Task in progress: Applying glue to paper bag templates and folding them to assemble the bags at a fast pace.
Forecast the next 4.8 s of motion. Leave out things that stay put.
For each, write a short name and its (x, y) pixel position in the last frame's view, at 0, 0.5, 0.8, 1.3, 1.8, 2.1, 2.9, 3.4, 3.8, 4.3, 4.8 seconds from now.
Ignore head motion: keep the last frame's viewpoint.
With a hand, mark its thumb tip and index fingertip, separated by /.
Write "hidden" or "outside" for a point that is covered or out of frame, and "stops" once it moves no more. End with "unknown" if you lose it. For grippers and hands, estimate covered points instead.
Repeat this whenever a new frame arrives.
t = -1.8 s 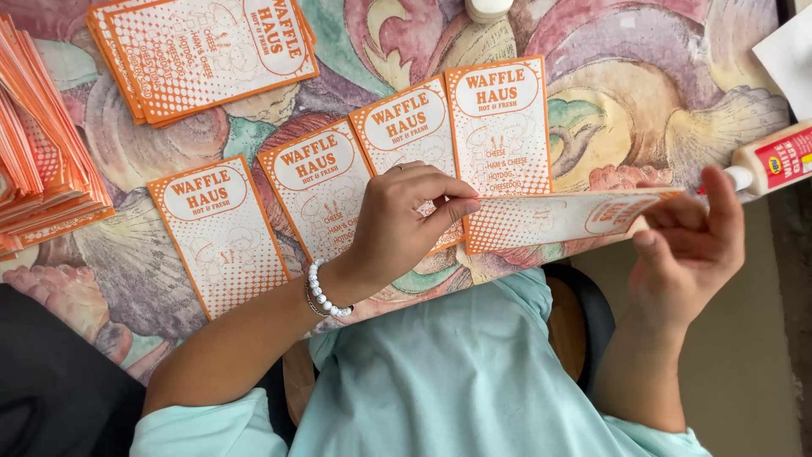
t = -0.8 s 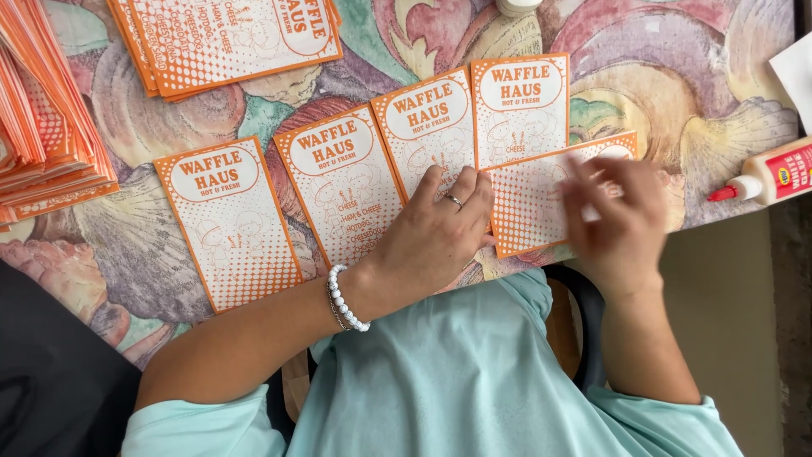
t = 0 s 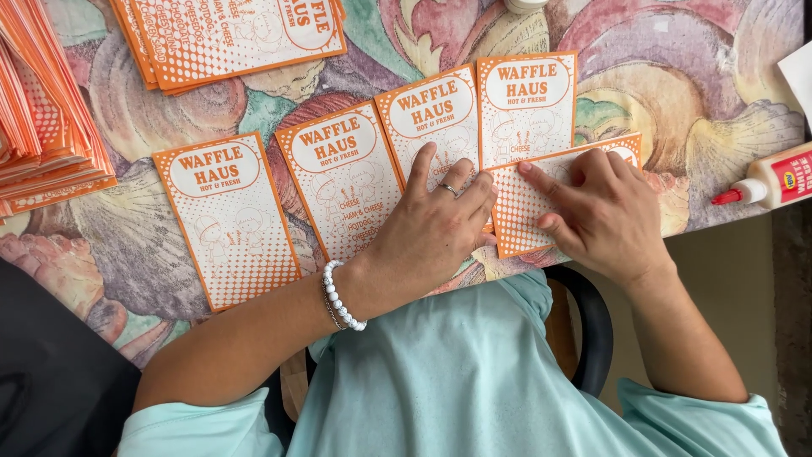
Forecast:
left hand: (497, 241)/(492, 186) (496, 245)/(491, 189) (494, 240)/(491, 186) (489, 235)/(491, 185) (494, 235)/(500, 186) (499, 242)/(510, 182) (498, 268)/(521, 205) stops
right hand: (539, 224)/(521, 167) (554, 222)/(540, 166) (552, 208)/(539, 163) (581, 193)/(574, 147) (582, 197)/(568, 157) (579, 196)/(568, 156) (561, 202)/(553, 156) (621, 169)/(606, 136) (624, 192)/(608, 151) (635, 168)/(612, 141) (574, 192)/(551, 158)

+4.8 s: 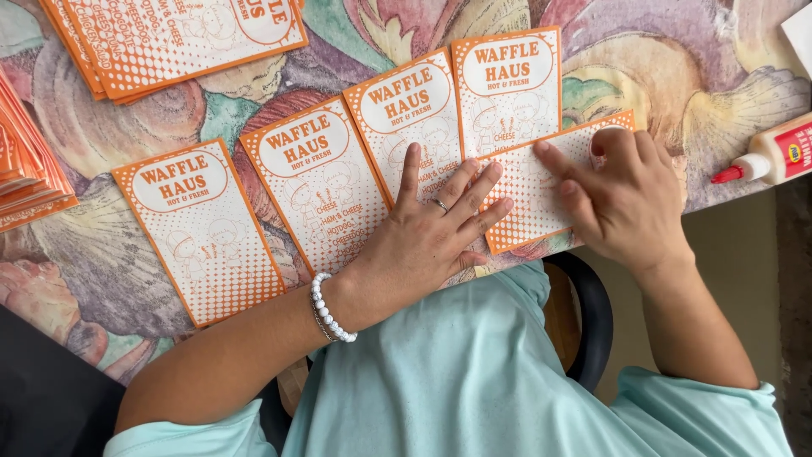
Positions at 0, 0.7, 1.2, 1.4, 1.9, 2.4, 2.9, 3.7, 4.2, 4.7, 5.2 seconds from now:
orange and white Waffle Haus paper bag: (561, 182) (564, 181) (572, 196) (571, 194) (573, 191) (574, 189) (572, 182) (692, 45) (688, 53) stops
orange and white Waffle Haus paper bag template: (509, 109) (509, 109) (509, 109) (509, 109) (509, 109) (509, 109) (509, 109) (503, 131) (510, 133) (517, 129) (538, 152)
left hand: (486, 263)/(510, 201) (485, 262)/(515, 198) (499, 254)/(541, 199) (473, 198)/(466, 209) (474, 216)/(499, 179) (469, 221)/(493, 182) (468, 235)/(517, 212) (458, 216)/(456, 234) (480, 220)/(479, 222) (477, 221)/(474, 228) (463, 226)/(455, 232)
right hand: (566, 182)/(541, 146) (688, 144)/(669, 102) (523, 261)/(552, 232) (516, 272)/(543, 243) (522, 255)/(517, 251) (518, 254)/(518, 253) (535, 257)/(525, 248) (717, 100)/(766, 66) (584, 166)/(609, 113) (590, 168)/(598, 117) (577, 187)/(639, 100)

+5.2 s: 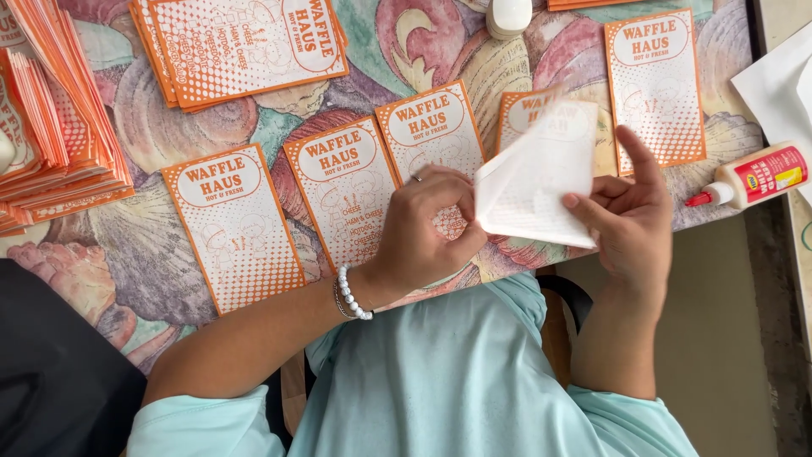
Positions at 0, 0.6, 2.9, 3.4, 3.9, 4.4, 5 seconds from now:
orange and white Waffle Haus paper bag template: (535, 171) (533, 144) (527, 149) (525, 153) stops
white glue bottle with red tip: (757, 176) (757, 176) hidden (572, 233) (562, 229) (580, 227) (597, 217)
left hand: (475, 219)/(468, 222) (446, 221)/(451, 212) (449, 280)/(465, 239) (457, 285)/(466, 239) (455, 286)/(469, 243) (454, 284)/(464, 242) (454, 276)/(466, 238)
right hand: (569, 200)/(619, 130) (604, 155)/(654, 79) unknown

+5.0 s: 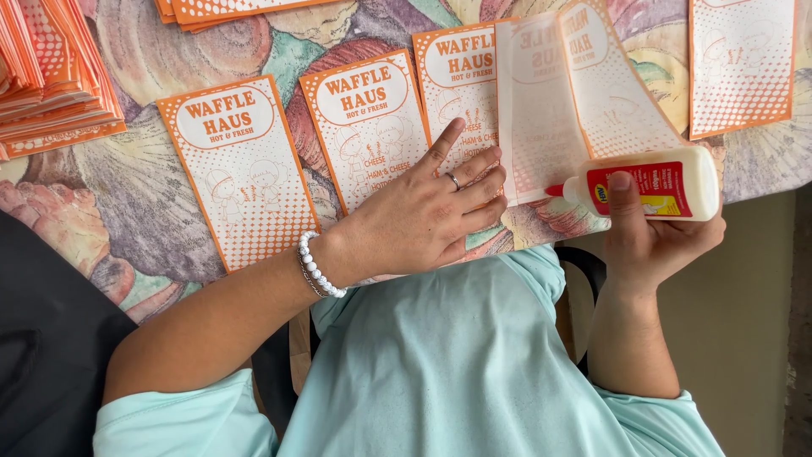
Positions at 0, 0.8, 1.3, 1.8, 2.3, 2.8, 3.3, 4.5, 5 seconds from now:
orange and white Waffle Haus paper bag template: (577, 102) (596, 98) (600, 97) (597, 94) (595, 97) (583, 98) (574, 101) stops
white glue bottle with red tip: (643, 185) (691, 178) (734, 175) (759, 165) (787, 156) (687, 176) (592, 156) (591, 124) (584, 81)
left hand: (487, 243)/(501, 201) (481, 246)/(502, 200) (480, 244)/(502, 200) (473, 240)/(500, 200) (476, 247)/(502, 200) (484, 247)/(496, 201) (480, 245)/(495, 201) (470, 243)/(493, 196) (469, 244)/(493, 197)
right hand: (619, 181)/(678, 203) (675, 167)/(720, 186) (722, 158)/(778, 169) (757, 138)/(778, 148) (808, 131)/outside (672, 159)/(702, 162) (556, 150)/(592, 174) (557, 118)/(592, 146) (550, 75)/(585, 88)

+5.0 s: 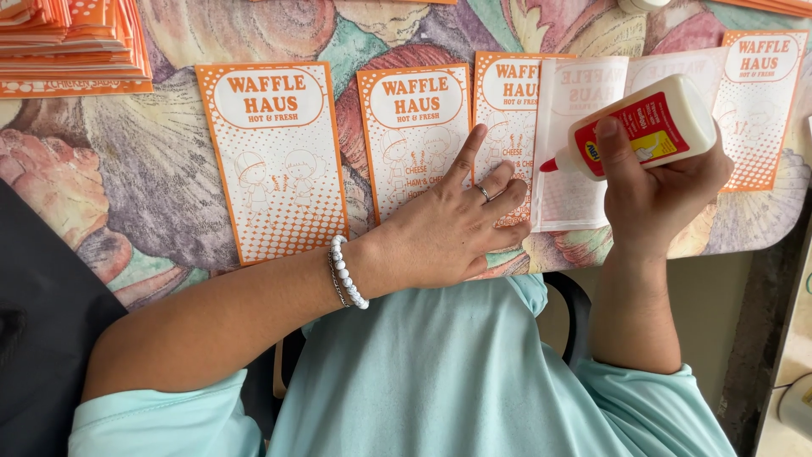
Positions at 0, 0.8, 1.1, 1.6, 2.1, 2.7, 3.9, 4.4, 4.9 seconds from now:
orange and white Waffle Haus paper bag template: (619, 142) (612, 143) (613, 143) (614, 141) (623, 146) (709, 146) outside (714, 289) (668, 240)
white glue bottle with red tip: (637, 128) (643, 68) (651, 41) outside outside (808, 226) (779, 237) stops
left hand: (494, 262)/(525, 220) (499, 262)/(521, 218) (498, 260)/(520, 218) (498, 262)/(520, 220) (494, 252)/(534, 224) (534, 131)/(541, 129) (802, 216)/outside (653, 297)/outside (605, 245)/(586, 231)
right hand: (608, 117)/(635, 135) (615, 53)/(646, 72) (619, 19)/(654, 56) outside outside outside outside (693, 249)/(748, 156) (741, 242)/outside

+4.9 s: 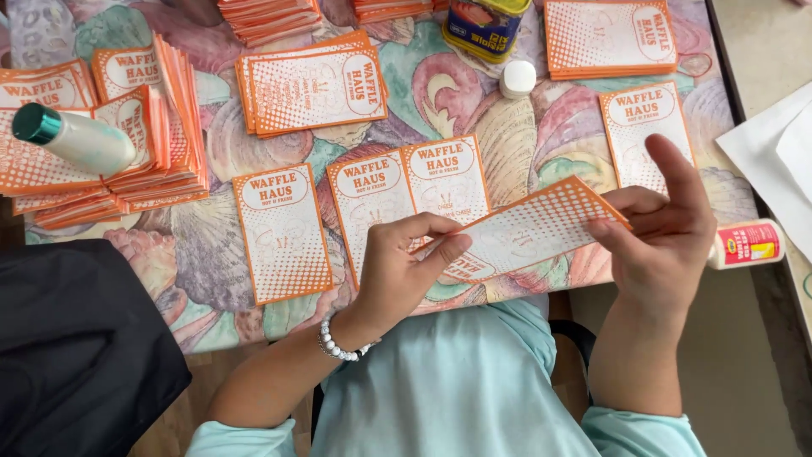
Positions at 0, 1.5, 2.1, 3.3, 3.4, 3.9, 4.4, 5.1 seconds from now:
orange and white Waffle Haus paper bag template: (523, 232) (533, 242) (531, 240) (529, 236) (527, 236) (531, 255) (545, 249) (535, 224)
left hand: (468, 240)/(462, 235) (483, 230)/(487, 191) (477, 235)/(488, 187) (475, 235)/(486, 187) (474, 236)/(486, 188) (493, 240)/(472, 224) (477, 228)/(478, 214) (478, 243)/(469, 216)
right hand: (598, 230)/(663, 139) (518, 206)/(517, 180) (556, 209)/(548, 181) (565, 206)/(560, 173) (589, 204)/(588, 175) (584, 296)/(654, 262) (615, 268)/(735, 224) (574, 191)/(598, 142)

